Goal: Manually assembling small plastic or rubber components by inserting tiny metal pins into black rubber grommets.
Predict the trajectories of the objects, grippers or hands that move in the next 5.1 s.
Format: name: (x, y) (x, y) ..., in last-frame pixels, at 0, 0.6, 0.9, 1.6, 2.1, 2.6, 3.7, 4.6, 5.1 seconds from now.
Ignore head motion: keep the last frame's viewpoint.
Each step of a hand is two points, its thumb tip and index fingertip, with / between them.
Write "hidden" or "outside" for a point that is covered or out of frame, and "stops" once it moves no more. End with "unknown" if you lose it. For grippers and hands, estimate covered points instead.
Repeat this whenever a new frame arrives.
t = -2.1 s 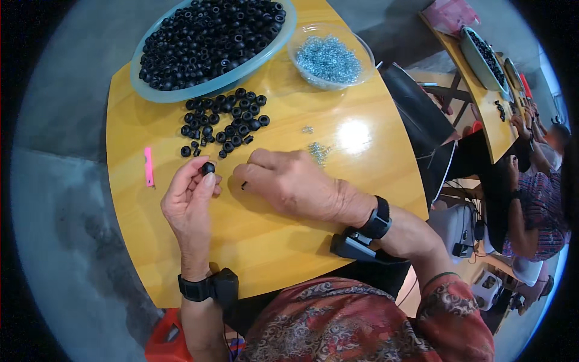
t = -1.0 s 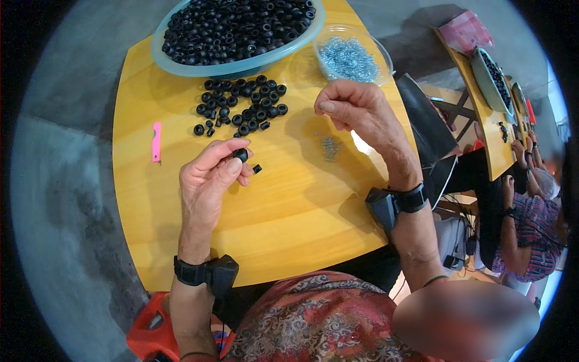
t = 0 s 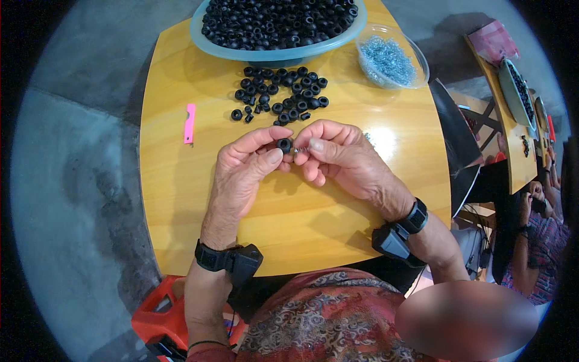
round black grommet: (284, 145) (283, 145) (287, 147) (293, 158) (294, 161) (262, 140) (274, 143) (289, 150) (290, 153)
small metal spring: (298, 150) (294, 150) (295, 149) hidden hidden (265, 142) (278, 144) hidden hidden
left hand: (278, 152)/(284, 132) (278, 157)/(284, 133) (279, 155)/(285, 133) (285, 163)/(292, 147) (286, 165)/(297, 152) (252, 144)/(263, 125) (265, 147)/(273, 130) (278, 156)/(286, 137) (284, 160)/(287, 139)
right hand: (313, 137)/(300, 144) (306, 148)/(297, 140) (305, 152)/(298, 138) (299, 166)/(299, 142) (298, 169)/(300, 142) (307, 151)/(304, 136) (307, 151)/(301, 144) (303, 155)/(306, 152) (302, 158)/(305, 150)

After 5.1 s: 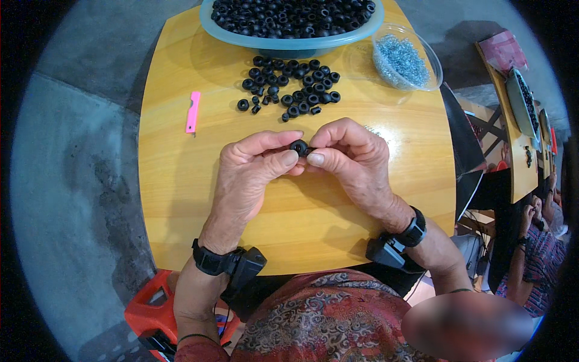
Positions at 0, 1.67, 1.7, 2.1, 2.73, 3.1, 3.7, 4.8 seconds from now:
round black grommet: (299, 148) (305, 157) (305, 157) (302, 156) (302, 156) (299, 159) (306, 163) (303, 164)
small black plunger insert: (311, 150) (313, 165) stops
left hand: (292, 156)/(297, 134) (299, 162)/(306, 142) (299, 162)/(306, 142) (291, 159)/(301, 144) (300, 163)/(302, 142) (295, 163)/(294, 134) (300, 165)/(304, 142) (299, 164)/(304, 145)
right hand: (312, 155)/(315, 146) (313, 172)/(316, 149) (313, 173)/(315, 150) (309, 169)/(315, 154) (310, 169)/(313, 155) (304, 180)/(297, 148) (313, 181)/(312, 161) (309, 178)/(304, 157)

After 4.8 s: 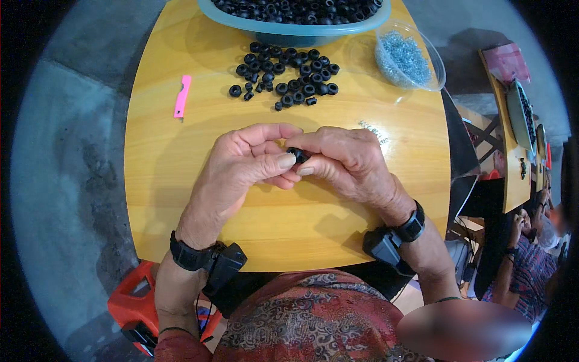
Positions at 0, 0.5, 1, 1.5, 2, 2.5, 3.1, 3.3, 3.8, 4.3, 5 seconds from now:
round black grommet: (295, 156) (294, 165) (296, 158) (296, 147) (297, 169) (292, 176) (296, 165) (300, 160) (295, 156) (315, 182) (317, 191)
small black plunger insert: (304, 158) (301, 170) (303, 164) (303, 151) (304, 172) (299, 180) (302, 171) (303, 168) (305, 160) hidden hidden
left hand: (290, 156)/(297, 137) (288, 165)/(293, 166) (294, 157)/(298, 169) (286, 146)/(297, 161) (287, 165)/(296, 174) (294, 180)/(287, 193) (288, 163)/(295, 163) (290, 155)/(301, 161) (291, 153)/(295, 172) (321, 188)/(316, 198) (322, 212)/(309, 206)
right hand: (300, 172)/(296, 148) (301, 183)/(295, 155) (301, 178)/(294, 143) (294, 167)/(292, 137) (303, 185)/(293, 161) (297, 193)/(289, 160) (294, 177)/(288, 150) (299, 174)/(289, 141) (330, 134)/(309, 105) (324, 118)/(277, 120) (300, 137)/(277, 146)

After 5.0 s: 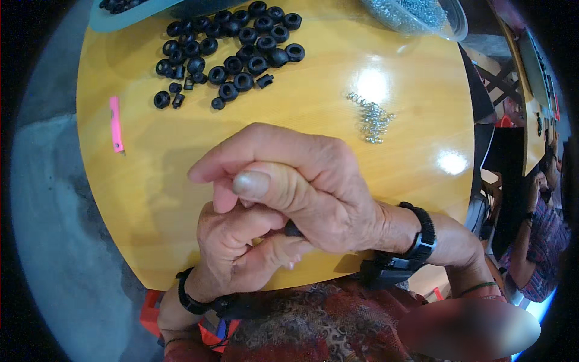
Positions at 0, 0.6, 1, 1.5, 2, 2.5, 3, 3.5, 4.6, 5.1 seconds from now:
round black grommet: (293, 229) (291, 218) hidden hidden hidden (288, 205) (289, 211) (440, 198) hidden hidden
small black plunger insert: hidden (302, 223) hidden hidden hidden (305, 204) (307, 209) (443, 202) hidden hidden
left hand: (309, 240)/(292, 231) (303, 232)/(297, 225) (299, 247)/(292, 229) (299, 252)/(292, 231) (294, 243)/(283, 223) (300, 220)/(293, 202) (304, 228)/(283, 208) (294, 208)/(275, 201) (222, 120)/(212, 91) (226, 111)/(216, 83)
right hand: (240, 177)/(220, 181) (244, 154)/(212, 170) (242, 224)/(226, 208) (240, 260)/(234, 232) (226, 214)/(220, 212) (315, 112)/(223, 159) (321, 218)/(302, 201) (451, 205)/(449, 192) (405, 119)/(406, 110) (400, 131)/(399, 117)

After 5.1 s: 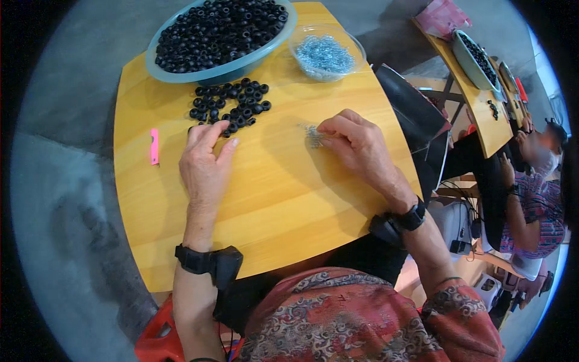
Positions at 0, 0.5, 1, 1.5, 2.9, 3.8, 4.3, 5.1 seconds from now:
round black grommet: (233, 128) (236, 132) (264, 161) (256, 162) (264, 157) (265, 163) (259, 158) (263, 162)
tangled clump of metal springs: (313, 136) (312, 132) (317, 137) (315, 135) (286, 145) (314, 130) stops
small metal spring: hidden hidden hidden hidden hidden (288, 169) (283, 168) (276, 165)
left hand: (229, 143)/(224, 125) (234, 137)/(227, 127) (260, 166)/(258, 154) (256, 168)/(256, 153) (271, 161)/(272, 147) (270, 169)/(266, 162) (259, 168)/(263, 152) (266, 178)/(262, 157)
right hand: (333, 139)/(329, 130) (324, 153)/(325, 146) (334, 158)/(332, 148) (328, 154)/(330, 151) (301, 138)/(301, 131) (297, 166)/(294, 158) (296, 169)/(291, 164) (288, 168)/(290, 161)

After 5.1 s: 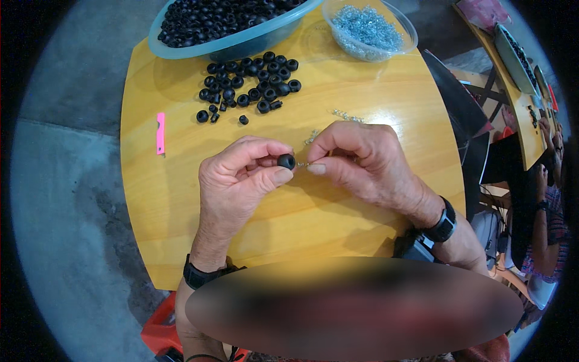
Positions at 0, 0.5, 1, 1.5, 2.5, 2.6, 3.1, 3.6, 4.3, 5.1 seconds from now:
round black grommet: (286, 162) (284, 161) (271, 160) (273, 167) (292, 172) (294, 170) (296, 175) (295, 177) (293, 168) hidden
small metal spring: (302, 165) (302, 166) (301, 167) (297, 180) (303, 173) (303, 171) (306, 176) (303, 173) (300, 169) (297, 171)
left hand: (289, 179)/(286, 152) (287, 176)/(284, 150) (262, 165)/(270, 147) (267, 173)/(274, 152) (290, 187)/(293, 157) (291, 182)/(294, 156) (293, 185)/(299, 159) (292, 184)/(300, 158) (286, 174)/(296, 151) unknown
right hand: (317, 169)/(320, 161) (318, 169)/(322, 160) (316, 171)/(321, 162) (312, 183)/(318, 173) (313, 174)/(317, 176) (313, 174)/(317, 176) (314, 183)/(325, 170) (308, 184)/(319, 166) (311, 170)/(312, 161) (309, 169)/(308, 164)

